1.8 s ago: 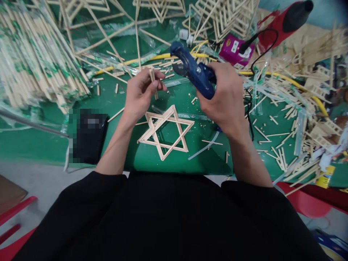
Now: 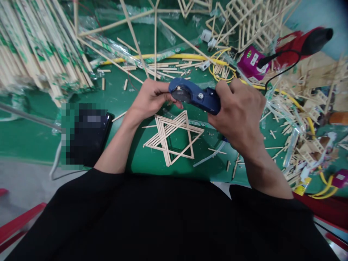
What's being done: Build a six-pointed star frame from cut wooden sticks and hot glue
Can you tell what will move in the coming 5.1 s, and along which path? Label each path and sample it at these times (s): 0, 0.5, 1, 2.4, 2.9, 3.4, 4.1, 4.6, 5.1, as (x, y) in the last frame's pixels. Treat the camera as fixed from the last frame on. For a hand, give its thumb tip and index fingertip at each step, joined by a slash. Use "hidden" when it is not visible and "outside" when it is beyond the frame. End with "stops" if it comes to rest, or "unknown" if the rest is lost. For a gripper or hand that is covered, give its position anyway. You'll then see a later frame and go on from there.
blue pipe cutter: (199, 96) (188, 85) (182, 68) (224, 61) (210, 85) (200, 86) (194, 89) (194, 94) (194, 94)
small bunch of wooden sticks: (175, 91) (158, 100) (161, 64) (155, 91) (170, 81) (168, 84) (166, 93) hidden hidden
left hand: (180, 96)/(179, 104) (184, 85)/(171, 98) (156, 66)/(158, 85) (164, 91)/(163, 90) (179, 85)/(177, 84) (179, 85)/(173, 95) (176, 98)/(174, 105) (175, 99)/(172, 107) (176, 98)/(171, 107)
right hand: (211, 106)/(211, 99) (190, 104)/(197, 106) (177, 91)/(188, 96) (199, 87)/(196, 96) (206, 102)/(214, 91) (202, 101)/(209, 89) (209, 99)/(206, 87) (201, 100)/(212, 96) (202, 100)/(210, 98)

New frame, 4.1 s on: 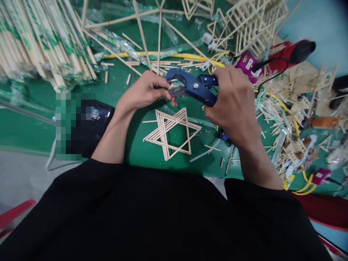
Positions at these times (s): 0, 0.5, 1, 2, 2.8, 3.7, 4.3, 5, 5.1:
blue pipe cutter: (195, 87) (194, 91) (195, 91) (186, 68) (185, 69) (194, 77) (195, 89) stops
small bunch of wooden sticks: (170, 88) hidden hidden (173, 56) (161, 65) (141, 107) (131, 115) stops
wooden stick: hidden hidden hidden hidden hidden hidden (180, 138) (174, 145) (175, 145)
left hand: (178, 94)/(175, 100) (177, 95)/(173, 102) (178, 94)/(172, 103) (165, 58)/(164, 72) (158, 68)/(159, 81) (141, 111)/(138, 111) (177, 142)/(177, 141) (165, 143)/(167, 143) (164, 142)/(167, 143)
right hand: (208, 97)/(206, 86) (201, 97)/(211, 94) (202, 98)/(209, 96) (179, 89)/(190, 96) (178, 87)/(188, 95) (182, 92)/(200, 69) (180, 141)/(173, 142) (186, 150)/(184, 148) (186, 150)/(185, 147)

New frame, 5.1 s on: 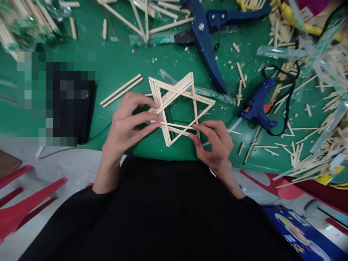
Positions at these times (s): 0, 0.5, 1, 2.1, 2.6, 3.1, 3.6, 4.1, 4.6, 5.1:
blue hot glue gun: (258, 103) (258, 103) (258, 103) (258, 103) (262, 102) (265, 137) (208, 139) (204, 137) (205, 138) (209, 134)
wooden stick: (175, 125) (175, 129) (175, 128) (177, 129) (178, 129) (162, 81) (171, 90) stops
left hand: (161, 122)/(164, 122) (160, 124)/(163, 122) (158, 122)/(163, 120) (159, 124)/(166, 123) (161, 123)/(165, 123) (138, 89)/(142, 93) (144, 96)/(145, 98) (146, 100)/(149, 99) (147, 100)/(149, 98) (150, 106)/(149, 97)
right hand: (192, 133)/(190, 128) (194, 135)/(194, 133) (195, 136)/(195, 134) (272, 106)/(282, 82) (253, 116)/(263, 105) (229, 136)/(244, 143) (198, 143)/(217, 146) (196, 141)/(214, 145) (197, 143)/(216, 143) (199, 140)/(216, 144)

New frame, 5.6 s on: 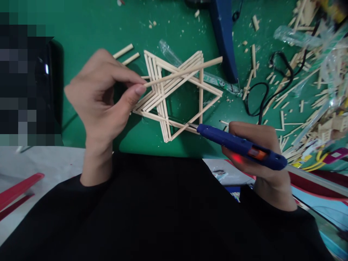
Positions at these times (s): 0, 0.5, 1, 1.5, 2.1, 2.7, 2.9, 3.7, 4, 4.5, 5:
blue hot glue gun: (239, 146) (237, 147) (237, 146) (239, 146) (267, 139) (305, 128) (312, 119) (274, 120) (270, 118) (277, 121) (272, 121)
wooden stick: (181, 73) (180, 72) (180, 72) (180, 72) (175, 79) (150, 42) (60, 5) (149, 74) (153, 76) stops
left hand: (152, 96)/(148, 78) (145, 89)/(149, 80) (144, 88)/(148, 78) (146, 87)/(146, 80) (146, 87)/(148, 84) (136, 78)/(141, 79) (133, 76)/(130, 74) (136, 83)/(146, 84) (135, 82)/(146, 85) (133, 81)/(146, 87) (133, 84)/(146, 88)
right hand: (220, 149)/(244, 154) (222, 151)/(246, 155) (222, 150)/(247, 153) (224, 150)/(249, 156) (232, 141)/(246, 146) (243, 121)/(268, 142) (243, 114)/(265, 136) (226, 123)/(252, 136) (224, 121)/(247, 136) (226, 123)/(254, 141) (220, 125)/(253, 142)

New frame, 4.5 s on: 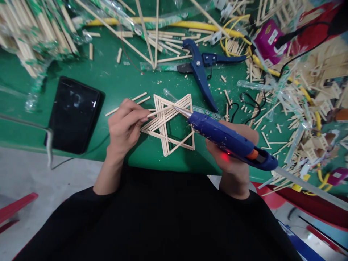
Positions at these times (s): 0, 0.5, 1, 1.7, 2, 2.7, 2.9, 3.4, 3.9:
blue hot glue gun: (231, 138) (227, 138) (227, 139) (227, 138) (247, 101) (233, 102) stops
wooden stick: (159, 112) (159, 111) (159, 111) (152, 110) (141, 94) (175, 132) (170, 141) (159, 138) (164, 138)
left hand: (148, 115)/(155, 118) (147, 116)/(155, 118) (147, 115)/(156, 117) (145, 116)/(152, 119) (141, 114)/(148, 111) (185, 146)/(192, 146) (179, 152)/(184, 154) (149, 142)/(142, 126) (162, 139)/(165, 134)
right hand: (205, 140)/(222, 152) (201, 141)/(221, 151) (202, 139)/(220, 152) (202, 140)/(219, 151) (235, 111)/(247, 112) (182, 147)/(181, 141) (175, 145)/(174, 147) (175, 139)/(174, 142) (173, 138)/(172, 142)

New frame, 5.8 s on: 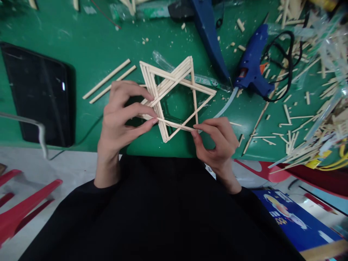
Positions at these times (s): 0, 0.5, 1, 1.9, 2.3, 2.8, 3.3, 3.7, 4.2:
left hand: (157, 120)/(157, 115) (156, 117)/(160, 117) (156, 117)/(160, 117) (156, 118)/(162, 116) (155, 115)/(163, 114) (156, 115)/(165, 113) (155, 114)/(166, 115) (154, 115)/(165, 114) (156, 116)/(162, 114)

